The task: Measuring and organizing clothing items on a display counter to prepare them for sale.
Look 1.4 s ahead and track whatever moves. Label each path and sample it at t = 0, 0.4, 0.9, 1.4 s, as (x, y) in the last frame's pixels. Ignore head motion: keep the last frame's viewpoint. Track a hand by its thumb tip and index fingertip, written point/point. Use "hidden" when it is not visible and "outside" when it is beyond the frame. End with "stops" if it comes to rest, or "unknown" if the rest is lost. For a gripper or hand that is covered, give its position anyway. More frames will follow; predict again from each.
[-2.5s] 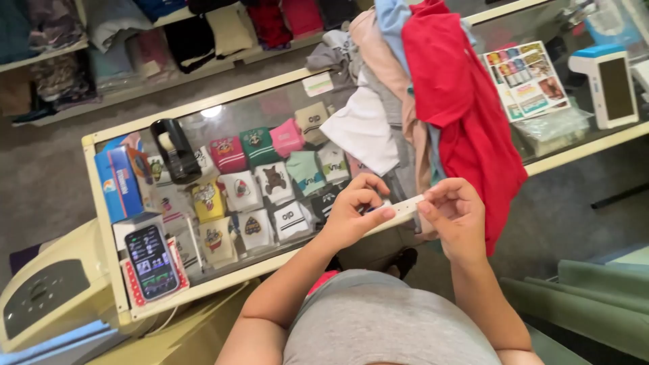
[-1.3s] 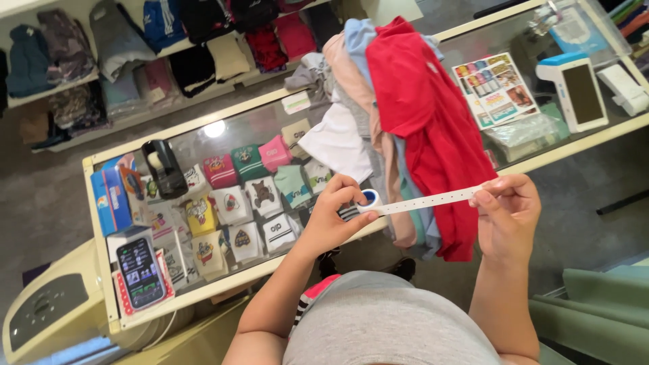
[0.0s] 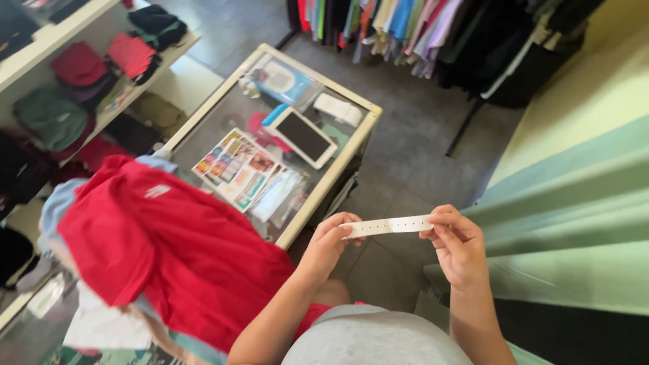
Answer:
white measuring tape roll with blue center: (355, 229) (411, 176) (460, 113) (478, 83)
left hand: (352, 225)/(349, 235) (416, 173)/(408, 182) (478, 109)/(461, 113) (498, 69)/(485, 73)
right hand: (438, 225)/(431, 221) (486, 192)/(491, 175) (525, 126)/(531, 118) (523, 98)/(528, 91)

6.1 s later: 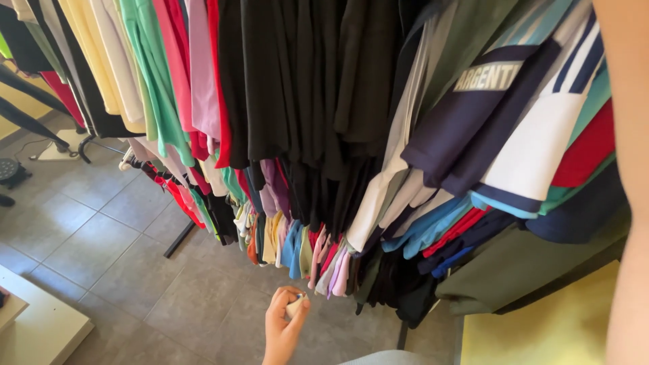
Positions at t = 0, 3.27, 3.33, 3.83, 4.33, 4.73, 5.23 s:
white measuring tape roll with blue center: (295, 305) outside outside hidden hidden hidden hidden
left hand: (307, 298)/(298, 310) outside outside unknown

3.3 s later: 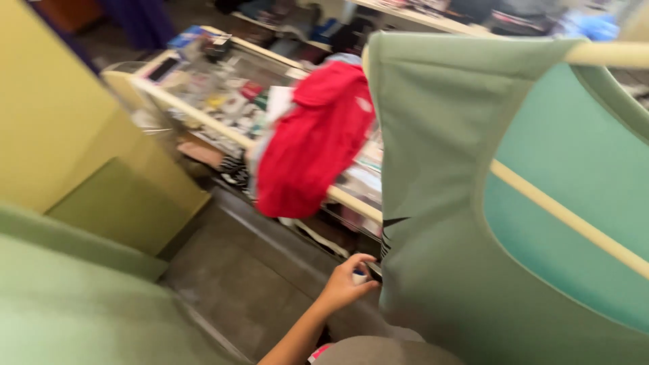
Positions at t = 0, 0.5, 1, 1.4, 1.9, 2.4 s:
white measuring tape roll with blue center: (360, 275) (235, 248) (214, 210) (218, 175) hidden hidden
mint green Nike tank top on a hanger: hidden hidden (328, 111) (313, 136) (317, 142) (317, 142)
left hand: (377, 281)/(373, 258) (250, 243)/(251, 240) (227, 208)/(228, 207) (230, 175)/(231, 174) (258, 129)/(262, 128) (263, 131)/(265, 132)

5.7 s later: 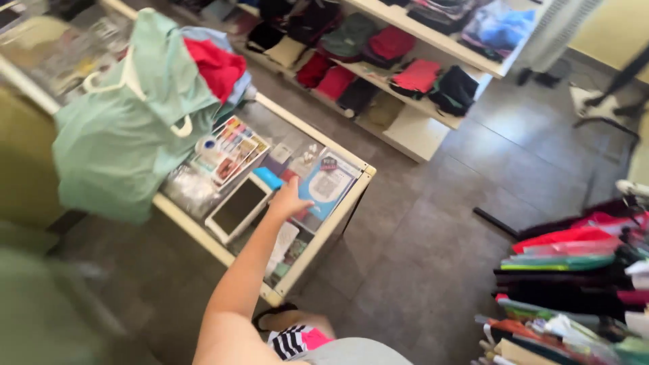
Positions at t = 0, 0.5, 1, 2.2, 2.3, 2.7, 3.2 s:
clear plastic tray with a sticker: (324, 188) (329, 183) (389, 120) outside outside outside outside
left hand: (314, 204)/(298, 179) (322, 205)/(300, 179) (384, 133)/(367, 124) outside outside outside outside

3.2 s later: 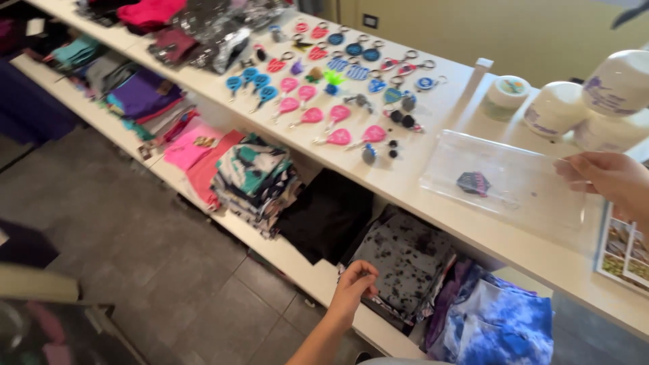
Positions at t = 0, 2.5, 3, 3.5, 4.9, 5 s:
clear plastic tray with a sticker: (507, 186) hidden hidden hidden (497, 180) (494, 175)
bunch of clear plastic bags: hidden outside outside outside (249, 299) (240, 263)
left hand: (374, 272)/(376, 276) outside outside outside (232, 328)/(235, 316) (224, 295)/(223, 285)

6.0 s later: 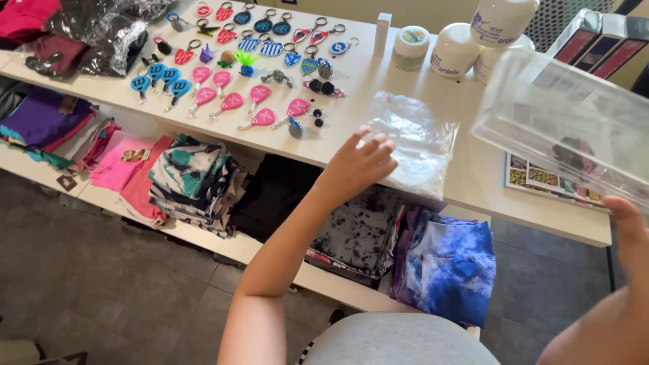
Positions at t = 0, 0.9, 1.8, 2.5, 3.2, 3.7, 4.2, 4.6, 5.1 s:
clear plastic tray with a sticker: (459, 125) (420, 126) (414, 118) (414, 118) hidden hidden hidden hidden hidden
bunch of clear plastic bags: (411, 144) (402, 167) (402, 167) (402, 167) hidden hidden hidden hidden hidden
left hand: (393, 160)/(387, 163) (377, 189)/(376, 177) (295, 233)/(290, 225) outside/(278, 354) outside outside outside outside unknown

